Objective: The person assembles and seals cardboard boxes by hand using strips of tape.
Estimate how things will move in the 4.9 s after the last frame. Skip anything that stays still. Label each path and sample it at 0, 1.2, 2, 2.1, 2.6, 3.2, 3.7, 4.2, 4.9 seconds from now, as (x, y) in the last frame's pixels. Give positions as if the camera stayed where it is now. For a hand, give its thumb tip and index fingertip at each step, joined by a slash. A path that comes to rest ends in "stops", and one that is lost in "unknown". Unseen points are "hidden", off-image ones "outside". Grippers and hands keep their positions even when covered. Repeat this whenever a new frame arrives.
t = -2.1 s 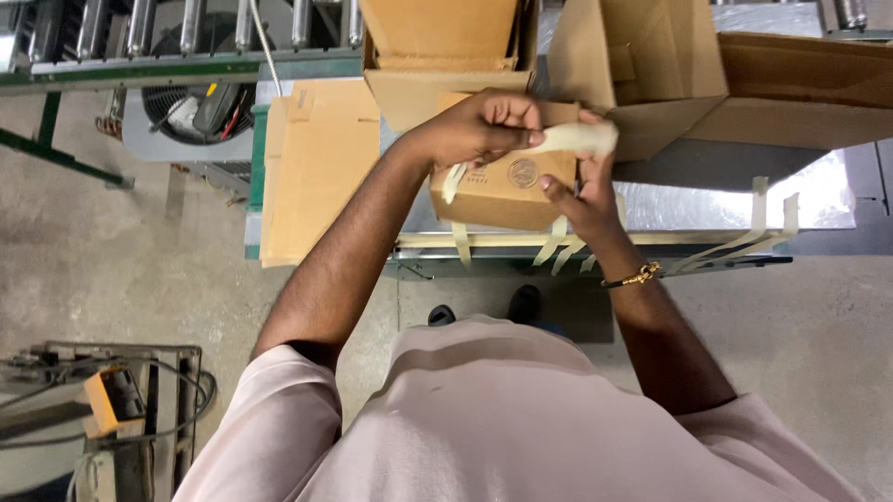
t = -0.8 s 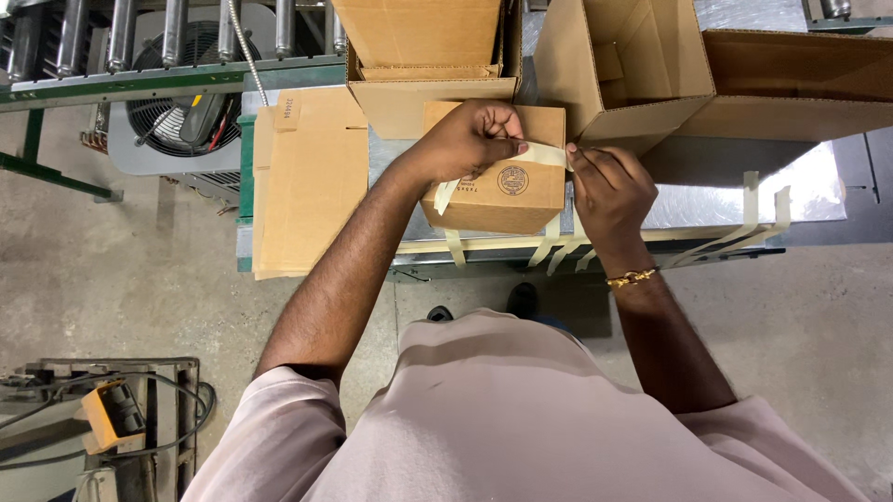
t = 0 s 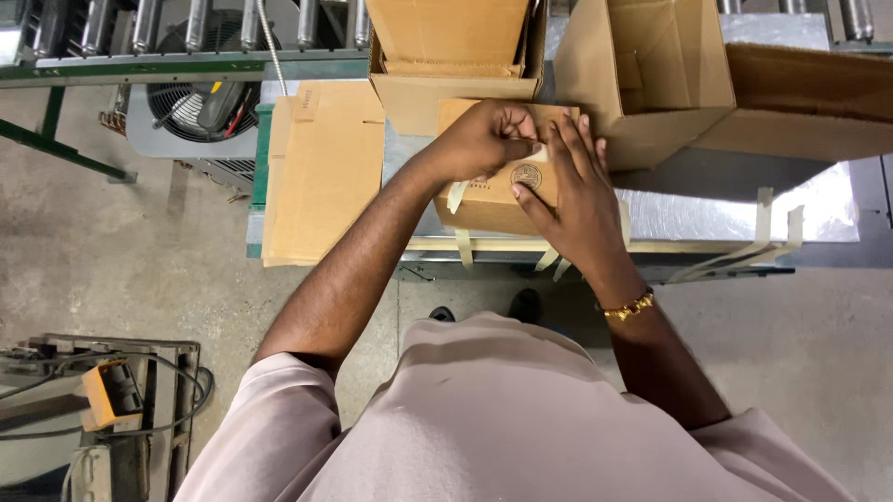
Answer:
small square cardboard box: (505, 170) (506, 169) (725, 146) (772, 65) outside (676, 32) (677, 54) stops
short masking tape strip: (530, 155) (506, 156) hidden hidden hidden hidden hidden hidden hidden
long narrow cardboard box: (324, 170) (324, 170) (324, 170) (324, 170) (324, 170) (324, 170) (324, 170) (333, 178) (326, 236)
left hand: (532, 150)/(534, 150) (435, 158)/(439, 172) (533, 118)/(569, 48) (618, 3)/outside outside outside (349, 180)/(346, 181) (311, 239)/(284, 235) (216, 264)/(194, 256)
right hand: (512, 191)/(546, 128) (530, 187)/(589, 129) (636, 292)/(789, 213) (646, 218)/(761, 169) (622, 145)/(657, 85) (666, 128)/(703, 73) (591, 183)/(597, 157) (399, 222)/(389, 210) (482, 164)/(490, 134)

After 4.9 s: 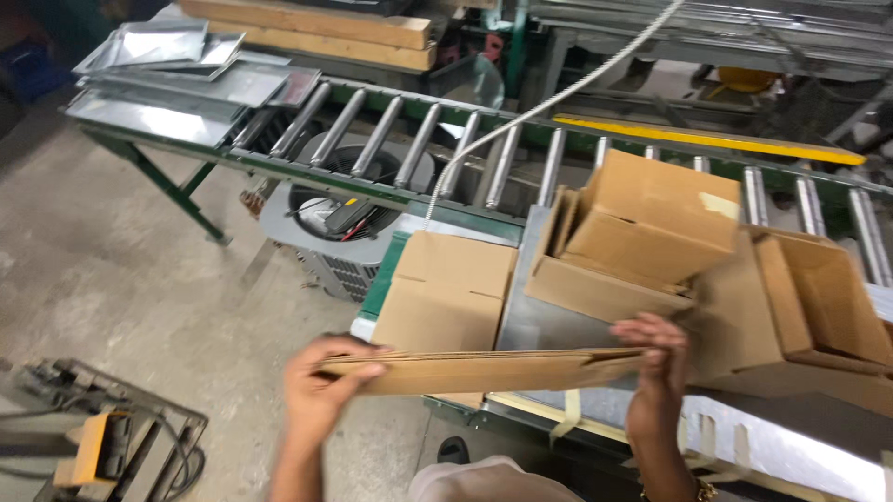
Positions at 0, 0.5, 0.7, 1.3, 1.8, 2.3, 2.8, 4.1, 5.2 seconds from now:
long narrow cardboard box: (481, 371) (623, 356) (623, 349) (615, 344) (608, 346) (593, 347) (591, 349) (603, 359) (585, 352)
long masking tape strip: outside outside outside outside outside outside outside (612, 336) (599, 335)
left hand: (384, 370)/(371, 357) (556, 369)/(515, 306) (562, 367)/(525, 311) (562, 330)/(539, 279) (552, 336)/(532, 331) (553, 334)/(534, 330) (553, 338)/(531, 329) (544, 316)/(538, 319) (494, 313)/(495, 319)
right hand: (645, 350)/(644, 322) (762, 362)/(732, 325) (734, 350)/(731, 315) (686, 378)/(739, 360) (695, 392)/(708, 369) outside outside (629, 351)/(606, 328) (618, 348)/(599, 309)

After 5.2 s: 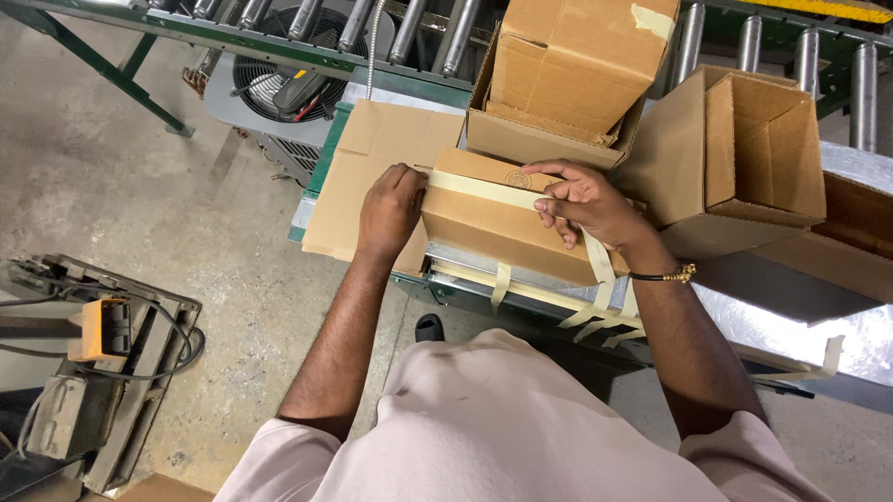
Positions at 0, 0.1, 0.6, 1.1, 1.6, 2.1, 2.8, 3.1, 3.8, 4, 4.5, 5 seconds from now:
long narrow cardboard box: (509, 216) (508, 215) (517, 214) (532, 212) (531, 214) (534, 216) (510, 251) (521, 289) outside outside outside outside
long masking tape strip: (523, 198) (522, 197) (528, 199) (543, 202) (534, 210) (536, 212) (518, 255) (511, 340) hidden hidden hidden outside
left hand: (421, 181)/(420, 186) (423, 187)/(424, 187) (468, 174)/(432, 173) (466, 175)/(432, 173) (464, 177)/(433, 175) (462, 178)/(432, 176) (398, 201)/(401, 198) (376, 234)/(380, 212) (882, 433)/outside outside outside outside
right hand: (536, 208)/(523, 170) (536, 208)/(523, 171) (535, 206)/(523, 168) (628, 217)/(631, 192) (625, 234)/(653, 226) (645, 222)/(631, 239) (625, 269)/(622, 254) (741, 353)/(660, 324) outside outside outside outside

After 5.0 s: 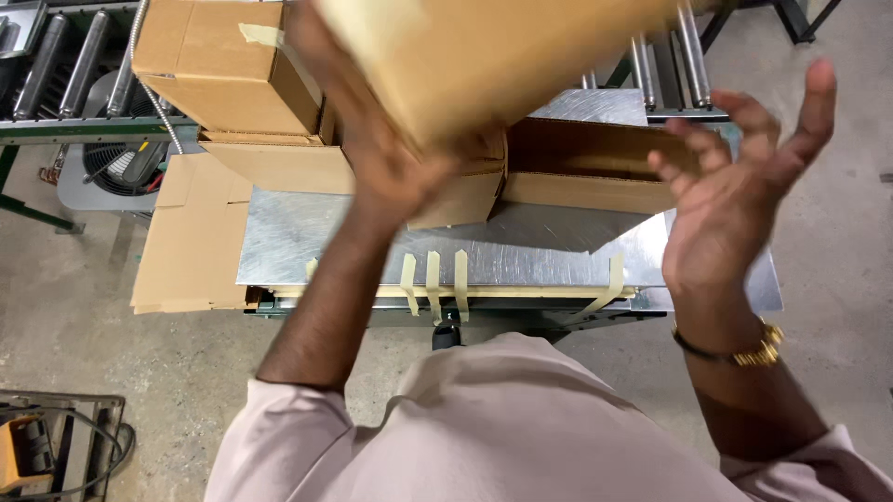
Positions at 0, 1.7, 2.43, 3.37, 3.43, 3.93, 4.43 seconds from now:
long narrow cardboard box: (488, 56) (435, 89) hidden hidden (456, 121) (437, 95) (398, 77)
long masking tape strip: (370, 28) hidden hidden hidden (451, 142) (434, 136) (407, 121)
left hand: (480, 138)/(313, 3) outside unknown
right hand: (735, 162)/(800, 82) (485, 140)/(470, 110) (447, 182)/(473, 91) (446, 181)/(470, 104) (449, 178)/(473, 110) (425, 153)/(481, 50) (406, 268)/(429, 205)

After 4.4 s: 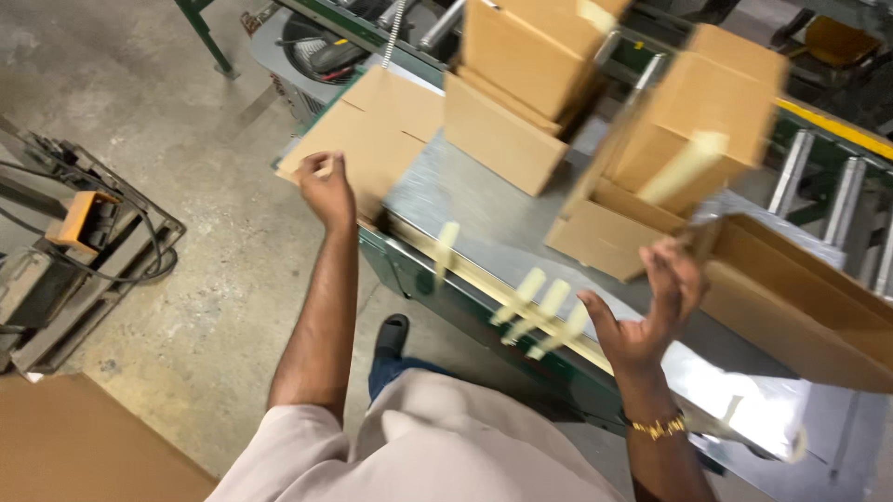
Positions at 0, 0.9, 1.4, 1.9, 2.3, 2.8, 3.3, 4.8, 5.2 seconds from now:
wide rectangular cardboard box: (366, 137) (292, 123) (427, 188) (466, 179) (455, 190) (459, 220) (442, 249) (471, 204) (457, 185)
stack of nested cardboard boxes: (527, 84) (527, 84) (527, 84) (527, 84) (527, 84) (527, 84) (525, 53) (526, 45) (508, 51)
left hand: (346, 156)/(328, 158) (174, 118)/(169, 110) (332, 128)/(329, 111) (379, 134)/(385, 76) (406, 234)/(414, 169) (415, 265)/(373, 222) (476, 63)/(472, 30) (472, 71)/(478, 43) (324, 194)/(368, 148)
right hand: (578, 291)/(645, 251) (433, 197)/(469, 174) (537, 230)/(580, 232) (552, 257)/(602, 220) (505, 201)/(515, 171) (494, 324)/(538, 213) (456, 329)/(508, 259) (539, 208)/(580, 202) (548, 203)/(583, 204)

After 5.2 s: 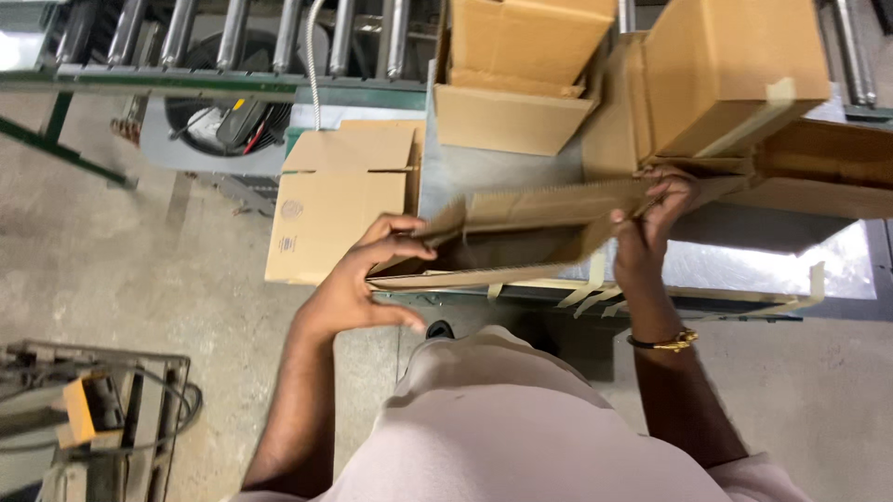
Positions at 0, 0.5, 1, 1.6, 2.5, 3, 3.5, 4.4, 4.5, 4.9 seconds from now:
wide rectangular cardboard box: (516, 234) (509, 217) (511, 215) (503, 213) (508, 214) (508, 216) (504, 222) (514, 219) stops
masking tape strip: (597, 297) (597, 297) (597, 297) (597, 297) (597, 297) (643, 327) (594, 214) (497, 190) (478, 194) (488, 205)
left hand: (420, 332)/(428, 258) (456, 323)/(431, 229) (419, 254)/(431, 234) (462, 246)/(440, 185) (471, 237)/(470, 192) (470, 240)/(469, 194) (473, 243)/(471, 200) (445, 189)/(436, 180) (426, 192)/(419, 186) (419, 208)/(424, 227)
right hand: (618, 210)/(654, 194) (613, 208)/(617, 140) (597, 259)/(620, 195) (578, 257)/(559, 209) (614, 297)/(615, 304) (643, 311)/(648, 304) (575, 199)/(546, 199) (527, 213)/(498, 175) (536, 198)/(511, 164) (549, 186)/(543, 170)

